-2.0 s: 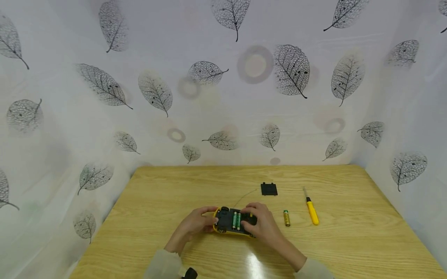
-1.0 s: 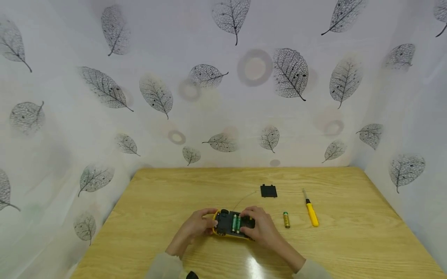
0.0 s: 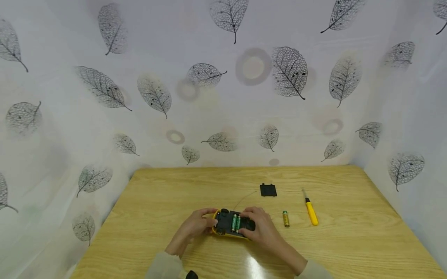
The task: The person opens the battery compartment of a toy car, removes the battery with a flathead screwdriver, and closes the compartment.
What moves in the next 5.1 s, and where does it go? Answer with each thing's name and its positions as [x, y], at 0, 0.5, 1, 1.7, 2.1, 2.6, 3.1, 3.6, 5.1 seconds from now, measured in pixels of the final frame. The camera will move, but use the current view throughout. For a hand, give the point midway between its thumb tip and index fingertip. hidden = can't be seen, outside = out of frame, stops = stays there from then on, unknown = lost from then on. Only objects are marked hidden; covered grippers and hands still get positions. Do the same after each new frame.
green AA battery: [238, 223] [239, 225] [238, 225] [239, 224] [240, 223] [240, 223] [244, 220] [243, 219] [294, 215]
right hand: [238, 225] [239, 226] [239, 224] [238, 226] [238, 223] [239, 223] [242, 221] [243, 216] [294, 209]

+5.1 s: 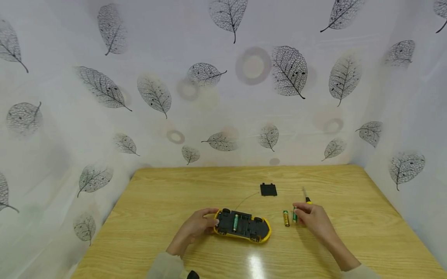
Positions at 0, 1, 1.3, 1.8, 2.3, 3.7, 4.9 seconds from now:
right hand: [295, 208] [290, 214] [291, 214] [291, 214] [292, 211] [236, 219] [238, 219]

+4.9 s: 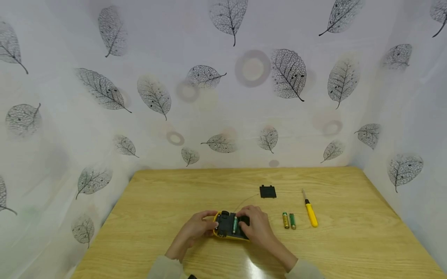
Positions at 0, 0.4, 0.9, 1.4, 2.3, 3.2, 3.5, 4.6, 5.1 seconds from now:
green AA battery: [235, 225] [235, 224] [235, 223] [235, 224] [235, 225] [265, 213] [286, 212] [300, 221] [298, 221]
right hand: [237, 221] [237, 219] [236, 218] [236, 218] [233, 218] [264, 207] [284, 205] [298, 214] [297, 215]

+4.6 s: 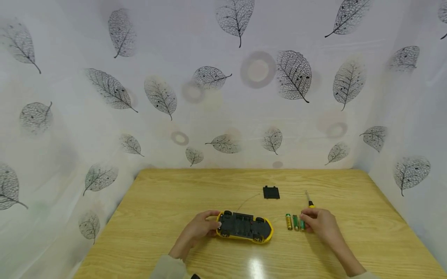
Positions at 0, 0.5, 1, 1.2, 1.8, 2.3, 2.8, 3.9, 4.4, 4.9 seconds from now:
right hand: [301, 216] [301, 216] [299, 216] [299, 217] [298, 218] [300, 220] [300, 216] [288, 198] [286, 193] [283, 192]

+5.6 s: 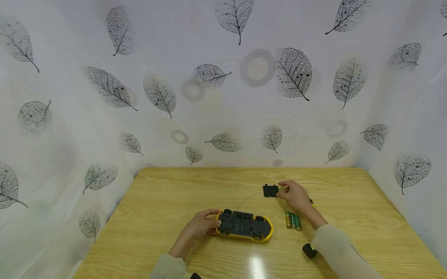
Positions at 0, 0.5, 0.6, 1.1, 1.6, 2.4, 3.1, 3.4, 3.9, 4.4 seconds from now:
black battery cover: [271, 191] [271, 191] [271, 191] [271, 192] [271, 191] [273, 190] [272, 195] [270, 197] [263, 210] [259, 218]
right hand: [277, 190] [275, 190] [274, 190] [273, 191] [273, 191] [275, 190] [272, 196] [270, 199] [265, 211] [262, 221]

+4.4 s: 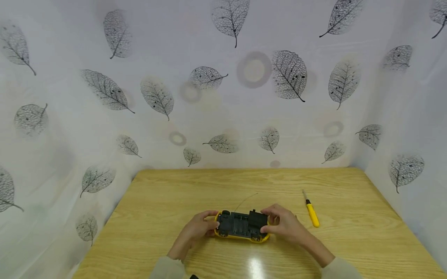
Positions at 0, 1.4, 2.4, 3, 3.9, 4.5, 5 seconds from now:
black battery cover: [258, 219] [255, 218] [250, 213] [246, 214] [242, 219] [244, 221] [243, 223]
right hand: [260, 222] [262, 220] [254, 209] [250, 206] [241, 207] [240, 210] [239, 212]

